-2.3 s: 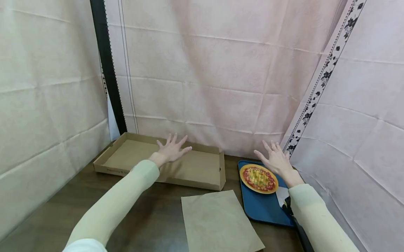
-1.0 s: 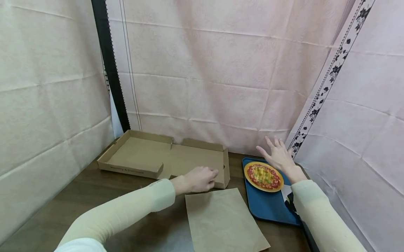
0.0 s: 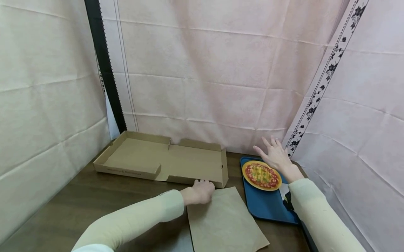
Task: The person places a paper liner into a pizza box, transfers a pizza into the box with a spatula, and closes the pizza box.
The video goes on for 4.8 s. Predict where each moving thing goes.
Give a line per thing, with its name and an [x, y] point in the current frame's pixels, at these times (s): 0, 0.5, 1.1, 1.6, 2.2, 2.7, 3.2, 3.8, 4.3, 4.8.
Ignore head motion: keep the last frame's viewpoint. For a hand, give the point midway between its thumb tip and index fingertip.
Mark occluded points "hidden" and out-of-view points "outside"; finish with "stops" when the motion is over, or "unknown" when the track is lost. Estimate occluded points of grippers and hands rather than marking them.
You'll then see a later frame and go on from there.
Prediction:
brown paper liner: [223, 220] [222, 221] [221, 221] [224, 215] [219, 208] [218, 200] [218, 190] [212, 177] [207, 169] [203, 164]
left hand: [209, 196] [210, 194] [210, 193] [214, 185] [211, 177] [207, 170] [204, 162] [197, 152] [191, 148] [185, 145]

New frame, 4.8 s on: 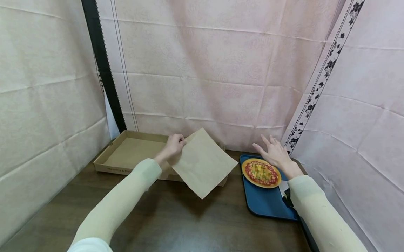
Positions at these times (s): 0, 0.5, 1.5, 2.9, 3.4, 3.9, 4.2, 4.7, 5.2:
brown paper liner: [202, 162] [200, 159] [193, 156] [180, 149] [176, 149] [171, 148] [167, 148] [161, 147] [156, 145]
left hand: [184, 143] [180, 141] [172, 141] [158, 138] [152, 139] [147, 140] [144, 140] [138, 138] [132, 137]

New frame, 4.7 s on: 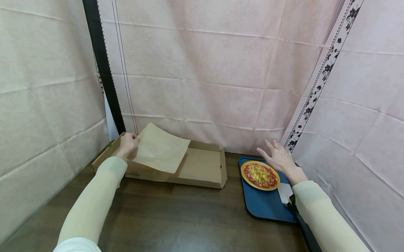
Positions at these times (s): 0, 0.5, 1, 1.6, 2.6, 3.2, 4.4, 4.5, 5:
brown paper liner: [160, 149] [155, 146] [152, 147] [147, 147] [138, 148] [136, 147] [137, 150] stops
left hand: [137, 140] [132, 138] [129, 139] [123, 140] [116, 137] [115, 135] [118, 140] [117, 141] [115, 145]

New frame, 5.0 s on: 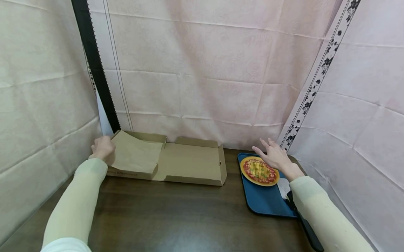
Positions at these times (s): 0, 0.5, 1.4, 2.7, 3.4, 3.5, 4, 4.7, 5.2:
brown paper liner: [134, 154] [137, 154] [141, 149] stops
left hand: [109, 145] [111, 147] [138, 123] [165, 126] unknown

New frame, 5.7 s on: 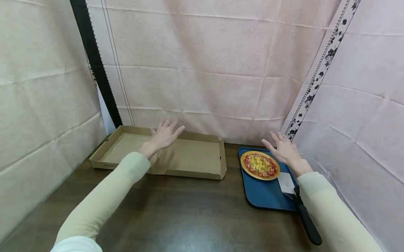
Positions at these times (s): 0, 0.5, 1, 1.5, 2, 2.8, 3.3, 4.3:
left hand: [179, 123] [186, 125] [194, 129] [201, 132] [204, 134] [226, 161] [244, 180] [249, 189]

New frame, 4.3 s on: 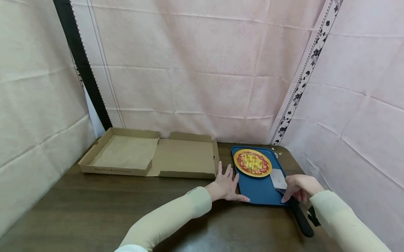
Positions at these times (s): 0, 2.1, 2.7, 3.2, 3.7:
metal spatula with black handle: [290, 198] [300, 179] [298, 180] [298, 183] hidden
right hand: [284, 196] [306, 180] [302, 185] [301, 189] unknown

